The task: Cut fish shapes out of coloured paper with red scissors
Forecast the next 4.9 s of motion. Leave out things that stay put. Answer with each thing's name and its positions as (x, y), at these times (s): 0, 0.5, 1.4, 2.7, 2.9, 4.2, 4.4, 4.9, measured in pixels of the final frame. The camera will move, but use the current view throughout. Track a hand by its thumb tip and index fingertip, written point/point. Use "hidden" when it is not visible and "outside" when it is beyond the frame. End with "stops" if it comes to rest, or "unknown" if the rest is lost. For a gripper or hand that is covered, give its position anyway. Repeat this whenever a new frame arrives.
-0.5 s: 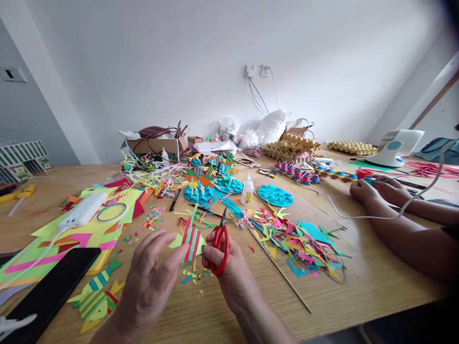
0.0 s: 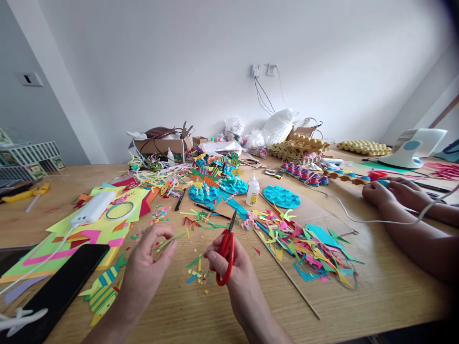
red scissors: (227, 250) (227, 253) (227, 245) (215, 288) (217, 288) (221, 287) stops
green paper fish with red and green stripes: (169, 243) (181, 242) (196, 256) (189, 251) (192, 253) (198, 256) stops
left hand: (174, 240)/(175, 238) (190, 243)/(186, 238) (195, 252)/(195, 245) (193, 248)/(188, 243) (195, 250)/(190, 245) (203, 254)/(197, 249) stops
right hand: (207, 250)/(214, 246) (205, 257)/(213, 246) (205, 257)/(214, 239) (205, 280)/(214, 301) (204, 278)/(213, 300) (207, 271)/(214, 297) (206, 271)/(215, 297) (210, 278)/(218, 299)

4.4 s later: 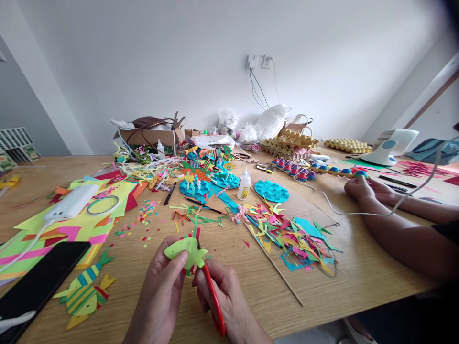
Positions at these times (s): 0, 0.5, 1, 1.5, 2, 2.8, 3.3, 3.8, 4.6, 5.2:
red scissors: (209, 283) (210, 284) (209, 284) (206, 286) (206, 289) (209, 290) stops
green paper fish with red and green stripes: (186, 252) (185, 253) (183, 254) (178, 255) (177, 255) (180, 260) (176, 258) (177, 259) (178, 260) (180, 262)
left hand: (189, 250)/(186, 244) (188, 250)/(184, 243) (186, 250)/(183, 246) (183, 249)/(179, 250) (184, 248)/(180, 248) (186, 255)/(182, 253) (183, 252)/(178, 247) (185, 253)/(181, 249) (185, 254)/(183, 246) (187, 257)/(186, 251)
right hand: (194, 267)/(202, 292) (198, 273)/(206, 293) (197, 275)/(206, 297) (196, 278)/(207, 300) (196, 282)/(206, 303) (198, 283)/(207, 304) (197, 284)/(212, 304) (197, 287)/(208, 307) (196, 284)/(213, 302) (196, 287)/(209, 305)

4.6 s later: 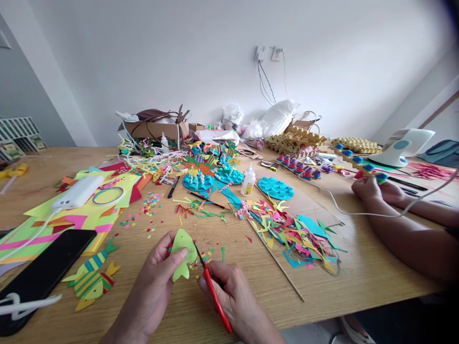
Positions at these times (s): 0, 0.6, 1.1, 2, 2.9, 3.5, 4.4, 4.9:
red scissors: (210, 284) (210, 284) (211, 285) (217, 276) (209, 240) (223, 236) (211, 259) (203, 280)
green paper fish with red and green stripes: (183, 251) (185, 254) (184, 254) (184, 255) (190, 252) (187, 237) (171, 241) (177, 243)
left hand: (190, 246)/(188, 239) (192, 249)/(190, 243) (191, 250)/(189, 242) (192, 251)/(191, 244) (193, 256)/(192, 243) (194, 243)/(195, 231) (178, 241)/(175, 240) (184, 245)/(180, 241)
right hand: (200, 276)/(216, 294) (199, 278)/(212, 296) (200, 277)/(212, 297) (203, 274)/(210, 284) (208, 248)/(208, 248) (204, 240)/(211, 233) (200, 254)/(205, 265) (192, 275)/(200, 293)

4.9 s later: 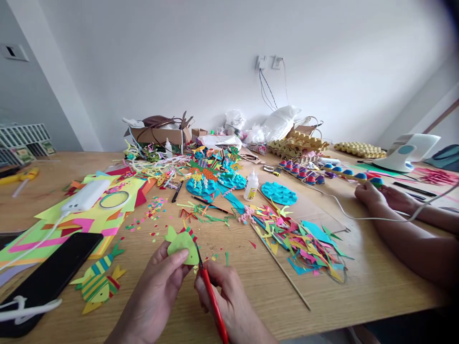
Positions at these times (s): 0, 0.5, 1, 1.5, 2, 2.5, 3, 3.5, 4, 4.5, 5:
red scissors: (208, 285) (209, 284) (210, 283) (209, 282) (212, 285) (212, 284) (211, 285) (215, 287) (215, 290) (214, 292) (215, 295)
green paper fish with red and green stripes: (183, 247) (186, 250) (187, 250) (187, 251) (189, 255) (190, 255) (189, 256) (193, 262) (191, 263) (186, 265) (187, 268)
left hand: (190, 249)/(186, 245) (193, 252)/(188, 251) (194, 251)/(191, 249) (195, 252)/(192, 250) (195, 255)/(194, 251) (196, 257)/(195, 252) (194, 260)/(194, 255) (200, 266)/(201, 260) (198, 267)/(201, 258) (191, 268)/(193, 259) (193, 274)/(196, 263)
right hand: (197, 280)/(205, 298) (198, 279)/(208, 297) (199, 277)/(210, 295) (199, 277)/(212, 297) (202, 278)/(210, 296) (201, 278)/(214, 299) (202, 278)/(215, 297) (202, 281)/(212, 298) (205, 279)/(219, 300) (202, 285)/(216, 304) (203, 290)/(217, 306)

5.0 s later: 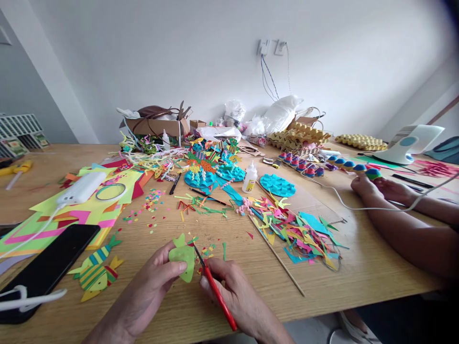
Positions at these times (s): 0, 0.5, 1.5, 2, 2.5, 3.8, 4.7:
red scissors: (212, 283) (221, 255) (212, 268) (207, 281) (208, 279) (209, 281) (211, 283)
green paper fish with red and green stripes: (183, 258) (190, 261) (178, 250) (180, 248) (182, 248) (183, 252) (183, 253)
left hand: (189, 263)/(192, 253) (197, 266)/(203, 255) (182, 238)/(178, 238) (184, 235)/(180, 233) (186, 236)/(183, 234) (187, 239)/(184, 235) (187, 241)/(185, 238)
right hand: (200, 278)/(214, 293) (202, 266)/(207, 254) (200, 268)/(206, 277) (198, 273)/(206, 288) (199, 272)/(207, 289) (199, 275)/(207, 291) (201, 276)/(214, 292)

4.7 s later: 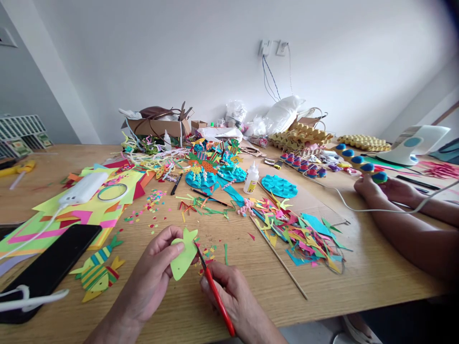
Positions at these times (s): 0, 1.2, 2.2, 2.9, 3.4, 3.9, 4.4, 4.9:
red scissors: (212, 285) (212, 288) (227, 277) (235, 280) stops
green paper fish with red and green stripes: (184, 254) (181, 256) (129, 251) (69, 293) (51, 326) (54, 324) (55, 329) (55, 335)
left hand: (188, 242)/(186, 239) (186, 242)/(185, 238) (134, 244)/(130, 246) (54, 297)/(69, 292) (45, 332)/(65, 323) (64, 310)/(80, 299) (97, 282)/(120, 267) (116, 263)/(127, 255)
right hand: (202, 277)/(215, 294) (202, 282)/(218, 298) (216, 266)/(229, 285) (224, 270)/(235, 291) (222, 274)/(233, 292) stops

